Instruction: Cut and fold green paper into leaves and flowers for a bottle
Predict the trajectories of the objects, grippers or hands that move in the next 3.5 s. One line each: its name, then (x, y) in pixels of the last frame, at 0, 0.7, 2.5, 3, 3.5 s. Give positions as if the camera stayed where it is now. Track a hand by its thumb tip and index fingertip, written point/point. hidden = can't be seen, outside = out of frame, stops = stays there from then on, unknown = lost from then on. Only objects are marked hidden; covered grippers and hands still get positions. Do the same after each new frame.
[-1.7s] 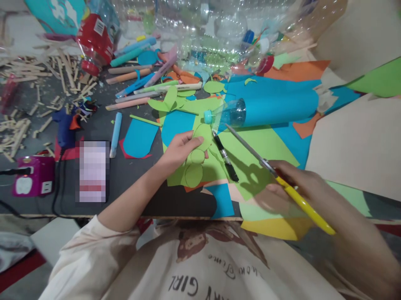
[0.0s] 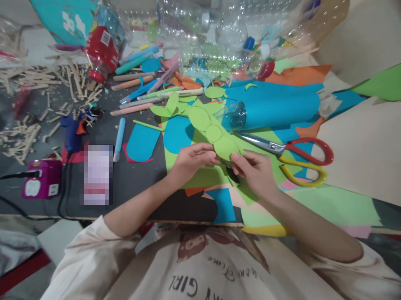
scissors with red and yellow handles: (283, 152) (280, 151) (246, 184) (242, 179) (242, 178)
green paper strip with drawn ovals: (214, 134) (186, 131) (179, 136) (185, 138) (185, 138)
left hand: (220, 152)/(212, 148) (213, 144)/(205, 152) (207, 140)/(203, 163) (211, 145)/(206, 168) (215, 145)/(205, 168)
right hand: (228, 154)/(238, 175) (294, 163)/(284, 139) (257, 195)/(235, 193) (255, 186)/(228, 180) (256, 186)/(228, 185)

